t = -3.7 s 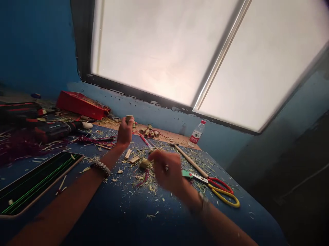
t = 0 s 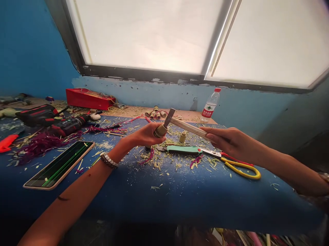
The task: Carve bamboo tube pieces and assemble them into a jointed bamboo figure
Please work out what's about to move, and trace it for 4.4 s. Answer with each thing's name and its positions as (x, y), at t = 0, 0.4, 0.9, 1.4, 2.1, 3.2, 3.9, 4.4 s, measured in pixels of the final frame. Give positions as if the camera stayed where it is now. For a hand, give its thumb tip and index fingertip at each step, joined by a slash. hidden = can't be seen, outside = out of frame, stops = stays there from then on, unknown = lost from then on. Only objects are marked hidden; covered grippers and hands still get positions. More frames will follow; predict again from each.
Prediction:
wooden-handled hammer: (189, 128) (187, 127) (183, 127) (178, 133) (188, 133) (190, 127) (197, 116) (197, 123)
short wide bamboo tube piece: (160, 131) (159, 130) (157, 122) (155, 124) (161, 131) (159, 128) (158, 108) (163, 116)
left hand: (166, 141)/(161, 137) (166, 139)/(164, 135) (166, 130)/(160, 119) (162, 129)/(159, 125) (163, 138)/(162, 137) (168, 132)/(163, 134) (157, 111)/(155, 111) (163, 123)/(163, 115)
right hand: (207, 139)/(194, 132) (205, 137)/(195, 136) (195, 138)/(191, 141) (188, 146)/(183, 146) (204, 144)/(193, 139) (204, 136)/(196, 136) (201, 133)/(191, 135) (212, 141)/(199, 138)

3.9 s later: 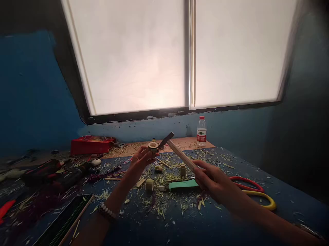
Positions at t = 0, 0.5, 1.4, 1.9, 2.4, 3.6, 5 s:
wooden-handled hammer: (182, 156) (184, 162) (183, 179) (185, 182) (187, 179) (187, 176) (185, 176)
short wide bamboo tube piece: (153, 148) (158, 156) (157, 173) (159, 179) (161, 180) (161, 173) (158, 176)
left hand: (152, 152)/(151, 150) (159, 163)/(158, 155) (162, 171)/(160, 169) (159, 173)/(161, 175) (160, 174)/(163, 174) (170, 174)/(166, 172) (158, 174)/(159, 178)
right hand: (192, 169)/(187, 171) (204, 176)/(194, 173) (206, 196)/(190, 184) (209, 199)/(189, 183) (212, 195)/(197, 180) (209, 189)/(193, 176) (212, 188)/(195, 180)

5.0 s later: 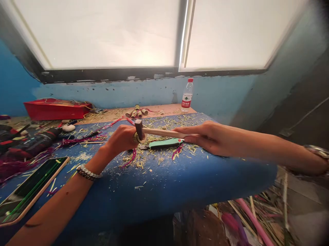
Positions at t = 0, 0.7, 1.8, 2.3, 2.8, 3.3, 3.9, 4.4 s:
short wide bamboo tube piece: (139, 137) (139, 129) (145, 134) (146, 135) stops
left hand: (138, 135)/(140, 138) (145, 130)/(140, 133) (143, 137)/(144, 130) (143, 135)/(144, 131) stops
right hand: (188, 141)/(173, 136) (182, 145)/(173, 141) (176, 141)/(179, 146) (175, 138)/(177, 143) (174, 140)/(177, 145) (175, 142)/(178, 145) (175, 138)/(183, 144) (174, 139)/(183, 144)

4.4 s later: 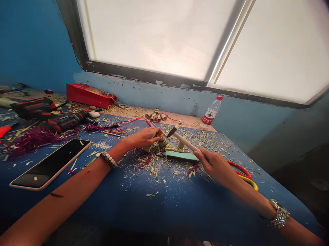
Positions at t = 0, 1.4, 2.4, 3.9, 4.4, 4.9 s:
wooden-handled hammer: (187, 143) (185, 149) (181, 145) (200, 142) (199, 146) (212, 154)
short wide bamboo tube piece: (162, 142) (162, 143) (160, 140) (158, 136) (158, 130) (159, 132)
left hand: (162, 139)/(161, 137) (166, 139)/(166, 136) (163, 135)/(163, 135) (158, 132)/(157, 131) (161, 132)/(158, 130) (165, 135)/(160, 135)
right hand: (193, 153)/(200, 161) (192, 158)/(198, 165) (189, 155)/(193, 162) (208, 152)/(214, 162) (208, 149)/(208, 154) (159, 128)/(167, 137)

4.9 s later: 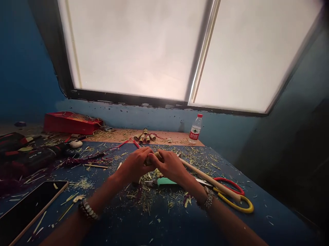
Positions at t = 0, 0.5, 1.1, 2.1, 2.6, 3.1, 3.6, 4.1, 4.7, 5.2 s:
short wide bamboo tube piece: (149, 160) hidden hidden (148, 163) (150, 154) (149, 150) (141, 142) (137, 145) (136, 145) (140, 151)
bamboo tube piece with carved end: hidden hidden hidden (175, 156) (169, 155) (163, 161) (146, 183) stops
green utility knife: (166, 182) (166, 182) (166, 182) (166, 182) (166, 182) (166, 182) (166, 182) (166, 182) (171, 183) (172, 160)
left hand: (156, 162)/(151, 163) (154, 163)/(154, 166) (157, 173)/(156, 178) (161, 174)/(153, 167) (158, 162)/(158, 153) (155, 157)/(155, 147) (149, 145)/(141, 141) (145, 142)/(140, 143) (148, 146)/(145, 145) (144, 153)/(144, 150)
right hand: (149, 155)/(157, 163) (152, 154)/(159, 166) (155, 158)/(162, 175) (179, 142)/(178, 161) (172, 146)/(168, 156) (156, 164)/(160, 162) (160, 157)/(158, 156) (179, 143)/(174, 142) (174, 186)/(170, 179) (173, 161)/(168, 156)

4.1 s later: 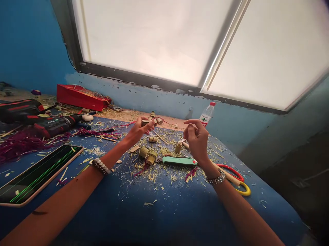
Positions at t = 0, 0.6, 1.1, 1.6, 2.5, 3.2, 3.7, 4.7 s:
short wide bamboo tube piece: (146, 123) (146, 123) (148, 129) (149, 135) (149, 138) (152, 136) (156, 139) (151, 139)
green utility knife: (178, 161) (176, 160) (180, 139) (167, 138) (169, 141) (175, 141) (175, 140) (171, 144)
left hand: (155, 121)/(149, 121) (158, 125)/(154, 124) (152, 131)/(152, 128) (148, 130)/(150, 133) (146, 137)/(149, 138) (152, 139)/(156, 134) (154, 140)/(160, 137) (155, 139)/(148, 139)
right hand: (190, 125)/(184, 124) (178, 164)/(174, 157) (181, 142)/(176, 137) (169, 145)/(161, 140) (169, 148)/(163, 140) (172, 146)/(167, 142) (170, 145)/(165, 142) (170, 150)/(163, 144)

